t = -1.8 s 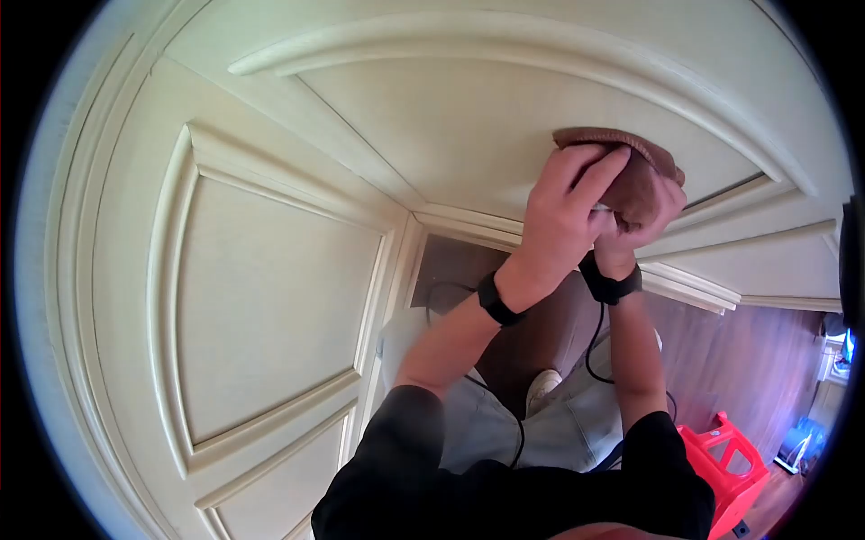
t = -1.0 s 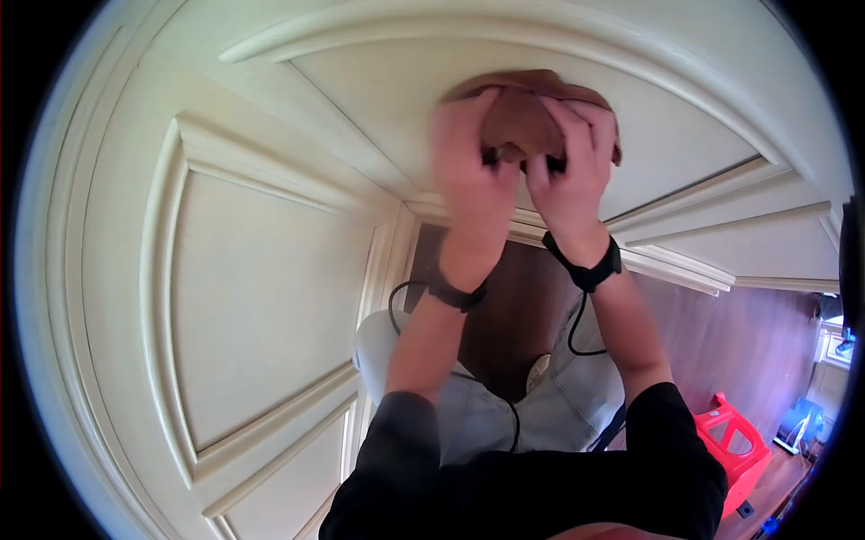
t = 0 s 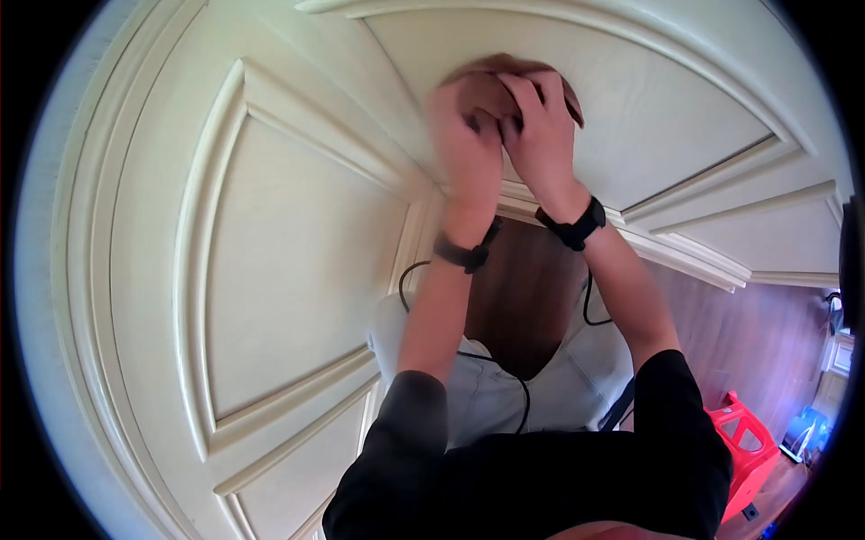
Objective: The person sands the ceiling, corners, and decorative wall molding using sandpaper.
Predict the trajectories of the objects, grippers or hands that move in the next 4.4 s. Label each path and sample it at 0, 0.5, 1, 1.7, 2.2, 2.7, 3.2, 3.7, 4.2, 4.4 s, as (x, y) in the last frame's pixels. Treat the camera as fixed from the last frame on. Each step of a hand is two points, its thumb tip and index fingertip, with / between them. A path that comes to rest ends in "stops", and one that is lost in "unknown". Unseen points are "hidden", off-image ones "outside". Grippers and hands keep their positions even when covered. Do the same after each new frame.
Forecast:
brown cloth: (495, 89) (513, 135) (373, 166) (183, 421) (186, 421) (233, 351) (250, 281) (360, 289) (394, 291) (401, 262)
left hand: (482, 112)/(474, 88) (501, 148)/(492, 125) (367, 219)/(317, 168) (204, 440)/(171, 436) (205, 435)/(175, 428) (247, 380)/(212, 368) (260, 316)/(228, 296) (360, 307)/(349, 294) (395, 306)/(384, 296) (402, 278)/(393, 267)
right hand: (508, 112)/(504, 81) (523, 147)/(515, 121) (413, 175)/(359, 140) (206, 415)/(164, 412) (209, 418)/(175, 408) (256, 350)/(223, 341) (276, 287)/(247, 269) (372, 291)/(360, 281) (405, 293)/(394, 287) (413, 262)/(400, 255)

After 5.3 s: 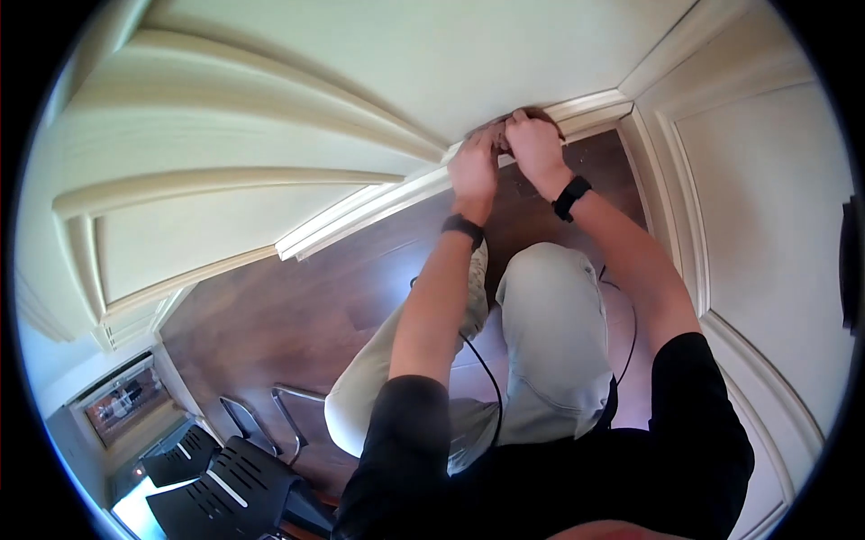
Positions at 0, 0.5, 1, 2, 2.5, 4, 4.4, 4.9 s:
brown cloth: (506, 132) (464, 125) (316, 86) (214, 54) (83, 134) (79, 324) (78, 327) hidden
left hand: (494, 145)/(499, 133) (453, 144)/(447, 116) (312, 115)/(252, 79) (194, 121)/(122, 63) unknown
right hand: (517, 137)/(517, 133) (474, 132)/(476, 120) (341, 95)/(316, 44) (280, 58)/outside unknown

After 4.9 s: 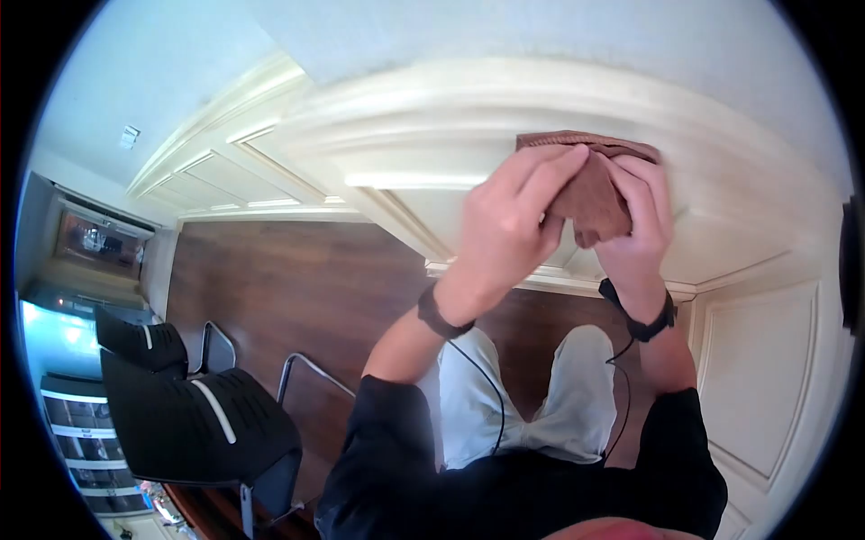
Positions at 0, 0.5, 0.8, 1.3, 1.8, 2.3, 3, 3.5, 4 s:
brown cloth: (591, 186) (558, 60) (561, 67) (556, 82) (475, 75) (331, 92) (352, 92) (281, 115) (273, 106)
left hand: (553, 185)/(578, 148) (535, 61)/(548, 50) (551, 68)/(556, 50) (537, 79)/(537, 70) (456, 95)/(448, 72) (312, 102)/(317, 92) (333, 94)/(342, 98) (267, 117)/(281, 99) (266, 107)/(281, 95)
right hand: (581, 192)/(598, 160) (576, 88)/(584, 66) (582, 89)/(582, 60) (570, 90)/(565, 63) (490, 83)/(484, 60) (342, 100)/(347, 84) (366, 97)/(367, 84) (297, 121)/(296, 96) (270, 119)/(283, 94)

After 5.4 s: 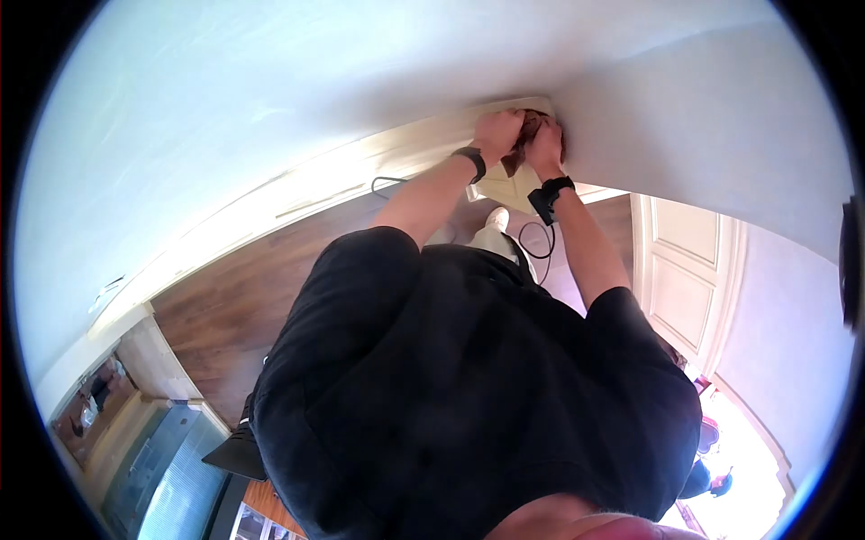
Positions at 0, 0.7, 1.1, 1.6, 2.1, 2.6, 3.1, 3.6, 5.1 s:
brown cloth: (528, 134) (395, 157) (446, 144) (438, 111) (360, 120) (359, 89) (355, 111) (290, 131) (417, 59)
left hand: (513, 131)/(515, 122) (381, 170)/(377, 155) (433, 154)/(429, 138) (431, 145)/(417, 100) (336, 148)/(326, 110) (329, 119)/(320, 79) (338, 134)/(327, 97) (278, 152)/(253, 129) (385, 95)/(365, 36)
right hand: (529, 130)/(528, 118) (398, 160)/(391, 151) (449, 151)/(437, 133) (444, 133)/(442, 93) (362, 132)/(346, 101) (367, 100)/(351, 64) (354, 115)/(352, 94) (299, 134)/(274, 116) (400, 68)/(414, 38)

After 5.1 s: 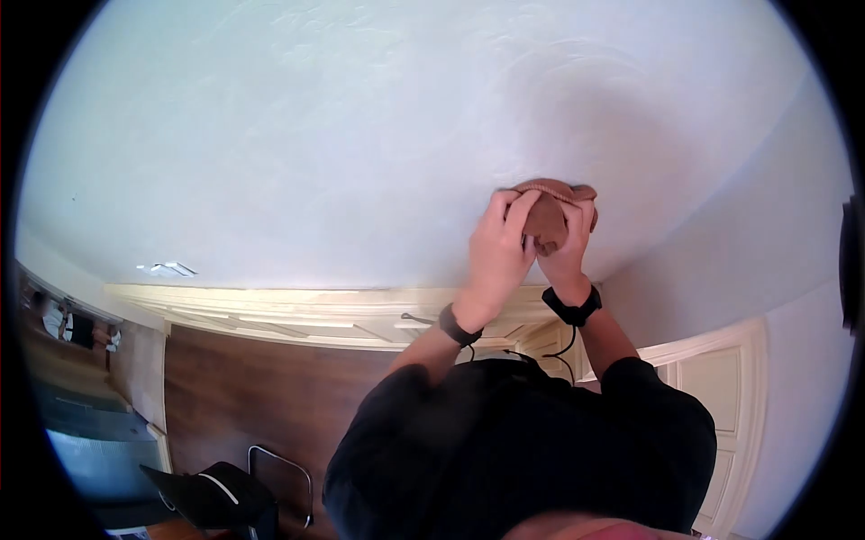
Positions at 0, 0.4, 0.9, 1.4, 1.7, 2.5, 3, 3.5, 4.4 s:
brown cloth: (546, 213) (497, 227) (549, 208) (510, 220) (534, 208) (524, 298) (512, 299) (513, 301) (396, 302)
left hand: (524, 229)/(532, 191) (482, 249)/(481, 208) (528, 228)/(533, 184) (505, 234)/(499, 196) (524, 223)/(522, 183) (513, 306)/(513, 291) (501, 310)/(498, 302) (504, 317)/(501, 302) (391, 318)/(389, 300)
right hand: (531, 219)/(547, 202) (488, 232)/(499, 215) (525, 214)/(549, 196) (501, 227)/(513, 203) (519, 212)/(539, 192) (524, 308)/(527, 290) (514, 309)/(513, 291) (510, 310)/(512, 291) (394, 307)/(396, 293)

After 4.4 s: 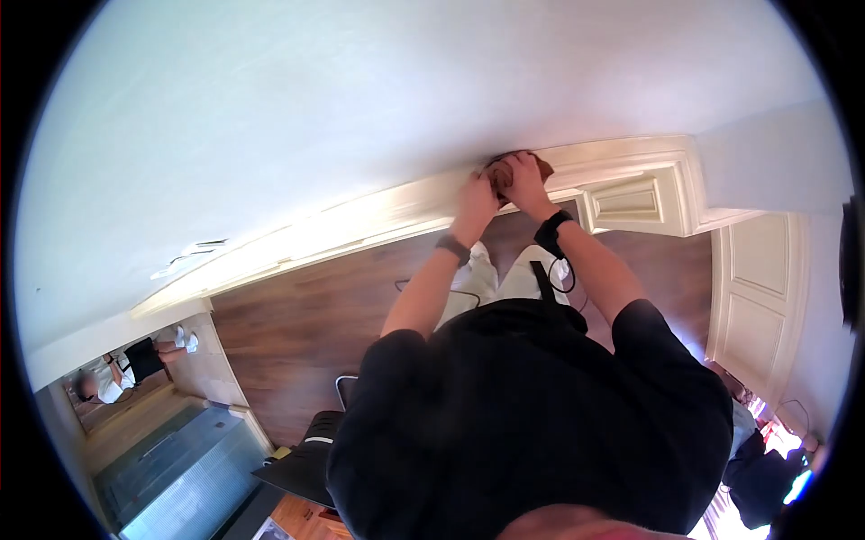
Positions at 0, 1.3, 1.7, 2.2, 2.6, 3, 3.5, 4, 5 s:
brown cloth: (504, 174) (417, 199) (489, 183) (454, 189) (464, 200) (565, 169) (666, 148) (564, 48) (497, 50)
left hand: (503, 194)/(493, 173) (414, 218)/(407, 210) (481, 196)/(479, 183) (453, 206)/(446, 194) (457, 208)/(470, 193) (543, 182)/(561, 139) (643, 215)/(682, 137) (542, 100)/(544, 23) (458, 88)/(456, 25)
right hand: (502, 180)/(502, 164) (419, 213)/(410, 192) (487, 194)/(487, 173) (461, 198)/(457, 179) (467, 209)/(463, 183) (563, 208)/(574, 138) (644, 188)/(691, 121) (577, 88)/(598, 26) (505, 73)/(513, 24)

